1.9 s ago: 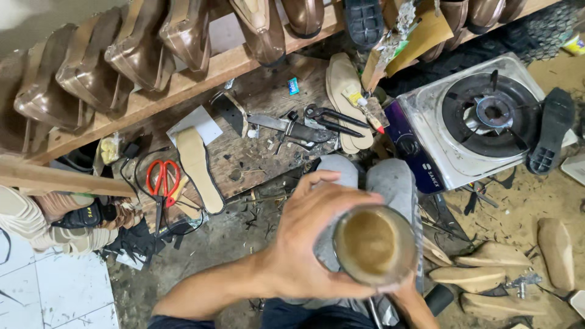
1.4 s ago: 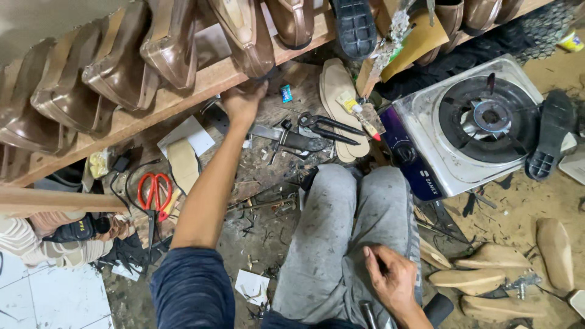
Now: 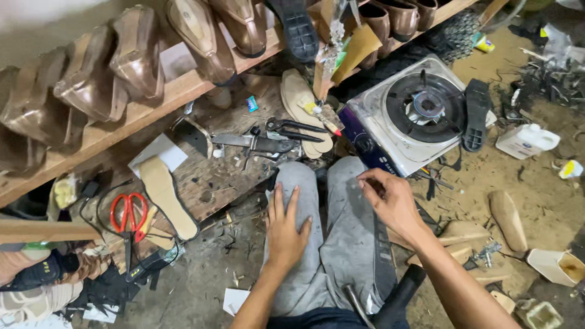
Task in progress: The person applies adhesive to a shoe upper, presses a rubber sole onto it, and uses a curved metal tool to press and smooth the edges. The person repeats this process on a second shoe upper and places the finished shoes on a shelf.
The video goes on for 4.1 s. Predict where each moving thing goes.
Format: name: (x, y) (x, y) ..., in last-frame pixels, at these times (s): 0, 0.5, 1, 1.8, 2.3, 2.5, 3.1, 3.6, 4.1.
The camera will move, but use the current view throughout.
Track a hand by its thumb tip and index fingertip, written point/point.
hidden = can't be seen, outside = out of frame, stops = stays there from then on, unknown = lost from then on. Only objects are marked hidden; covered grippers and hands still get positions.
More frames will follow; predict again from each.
bronze shoe upper on a last: (139, 53) (139, 53) (140, 40) (312, 161) (315, 174) (323, 176) (440, 128) (451, 97) (347, 170)
left hand: (309, 219)/(295, 187) (303, 199)/(282, 171) (172, 56)/(116, 30) (338, 243)/(304, 202) (319, 162)/(311, 140) (329, 163)/(318, 139) (328, 194)/(324, 170) (324, 197)/(322, 175) (318, 147)/(312, 124)
right hand: (363, 188)/(362, 181) (330, 182)/(328, 174) (312, 193)/(312, 188) (319, 186)/(317, 154) (338, 187)/(334, 151) (368, 148)/(368, 134) (438, 137)/(460, 118) (463, 121)/(466, 77) (380, 181)/(350, 156)

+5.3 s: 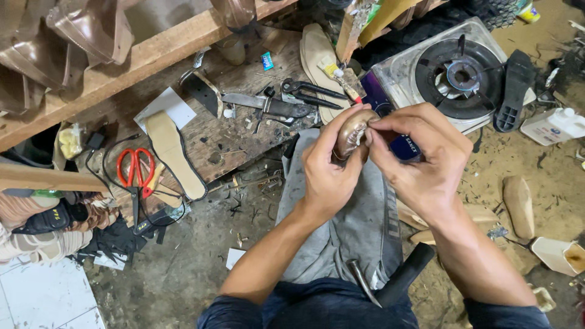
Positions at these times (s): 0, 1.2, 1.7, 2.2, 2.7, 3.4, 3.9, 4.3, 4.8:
bronze shoe upper on a last: (353, 135) (361, 126) (359, 125) (361, 123) (360, 122) (358, 130) (364, 146) stops
left hand: (366, 141)/(357, 104) (376, 134)/(369, 96) (371, 134)/(365, 94) (370, 133)/(367, 94) (372, 133)/(366, 94) (369, 135)/(360, 98) (372, 152)/(365, 118) stops
right hand: (370, 133)/(381, 124) (388, 140)/(385, 117) (380, 123)/(386, 111) (377, 118)/(385, 112) (375, 132)/(381, 113) (384, 138)/(385, 121) (377, 155)/(384, 152) (378, 158)/(386, 149) (380, 155)/(386, 146)

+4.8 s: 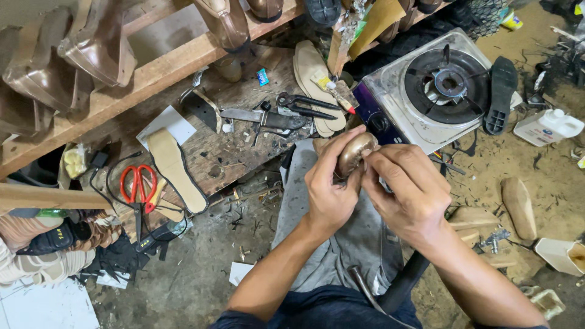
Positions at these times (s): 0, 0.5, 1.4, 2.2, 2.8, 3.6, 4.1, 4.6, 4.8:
bronze shoe upper on a last: (356, 154) (336, 147) (349, 142) (350, 145) (350, 145) (359, 145) (343, 140) (307, 123) (306, 129)
metal hammer with black handle: (399, 288) (399, 288) (484, 254) (414, 182) (424, 181) (421, 225) (388, 259) (397, 287) (397, 287)
left hand: (363, 162)/(354, 129) (347, 145)/(337, 115) (359, 134)/(353, 102) (358, 131)/(352, 102) (355, 136)/(351, 106) (367, 140)/(363, 105) (349, 112)/(345, 85) (310, 100)/(297, 71) (294, 101)/(298, 83)
right hand: (370, 163)/(374, 155) (367, 174)/(359, 153) (441, 237)/(451, 204) (380, 180)/(381, 172) (395, 181)/(385, 183) (383, 202)/(393, 192) (388, 264)/(388, 245) (397, 216)/(395, 222) (368, 215)/(372, 218)

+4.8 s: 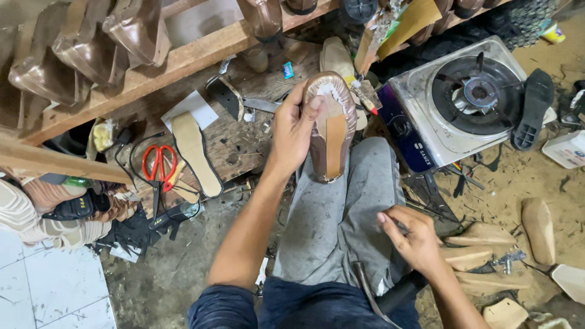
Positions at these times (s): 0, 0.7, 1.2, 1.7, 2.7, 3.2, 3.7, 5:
bronze shoe upper on a last: (329, 126) (352, 205) (350, 199) (346, 198) (348, 200) (346, 201) (344, 202) (341, 202)
black rubber sole: (531, 109) (531, 109) (537, 98) (569, 95) (508, 39) (548, 57) (526, 52) (480, 81)
left hand: (320, 97)/(326, 79) (354, 180)/(357, 162) (356, 176)/(356, 158) (352, 175)/(351, 158) (353, 176)/(353, 158) (353, 176)/(352, 159) (349, 177)/(348, 160) (361, 231)/(359, 200)
right hand: (381, 218)/(385, 221) (412, 200)/(408, 204) (526, 101)/(541, 94) (574, 103)/outside (487, 63)/(521, 43) (541, 80)/(583, 53) (530, 39)/outside (503, 63)/(502, 52)

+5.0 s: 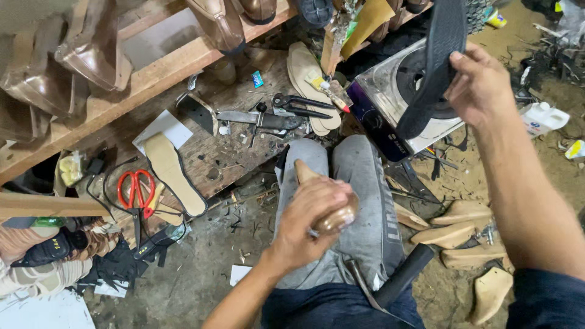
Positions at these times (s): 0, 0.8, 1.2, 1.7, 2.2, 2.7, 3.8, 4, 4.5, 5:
bronze shoe upper on a last: (326, 201) (341, 224) (304, 163) (292, 146) (291, 140) (294, 141) (288, 124) (288, 128) stops
black rubber sole: (437, 69) (450, 47) (430, 83) (372, 93) (391, 85) (416, 89) (316, 164) (315, 162) (313, 163) (311, 166)
left hand: (350, 226)/(343, 196) (367, 263)/(379, 251) (313, 169)/(298, 137) (293, 139)/(282, 115) (291, 125)/(282, 98) (294, 129)/(285, 106) (305, 135)/(290, 99) (304, 136)/(293, 106) (302, 134)/(292, 108) (298, 136)/(292, 113)
right hand: (455, 51)/(452, 40) (482, 4)/(477, 8) (462, 57)/(409, 56) (389, 79)/(385, 73) (406, 55)/(368, 55) (431, 51)/(377, 48) (321, 150)/(324, 145) (324, 152)/(326, 145) (320, 152)/(324, 146) (320, 156)/(323, 150)

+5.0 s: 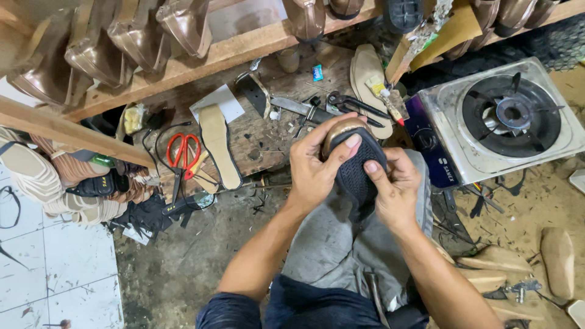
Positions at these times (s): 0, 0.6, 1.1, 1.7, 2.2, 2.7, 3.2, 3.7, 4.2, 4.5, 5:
bronze shoe upper on a last: (345, 133) (345, 152) (324, 146) (315, 140) (316, 134) (367, 151) (384, 191) (356, 233) (373, 211) (373, 210) (374, 207)
black rubber sole: (358, 172) (357, 189) (328, 179) (319, 173) (321, 167) (372, 177) (387, 215) (369, 251) (368, 254) (367, 252) (367, 247)
left hand: (357, 139)/(356, 116) (354, 155)/(359, 134) (314, 141)/(317, 127) (292, 133)/(296, 119) (323, 160)/(299, 116) (344, 161)/(319, 134) (355, 244)/(345, 208) (353, 280)/(339, 258) (364, 230)/(361, 214) (367, 227)/(362, 211) (369, 219)/(364, 206)
right hand: (368, 164)/(373, 159) (364, 178)/(369, 172) (337, 182)/(339, 183) (328, 171)/(336, 183) (332, 167)/(339, 180) (409, 210)/(397, 193) (402, 214)/(406, 206) (376, 236)/(395, 210) (379, 245)/(392, 225) (380, 239)/(389, 228) (379, 234)/(389, 226)

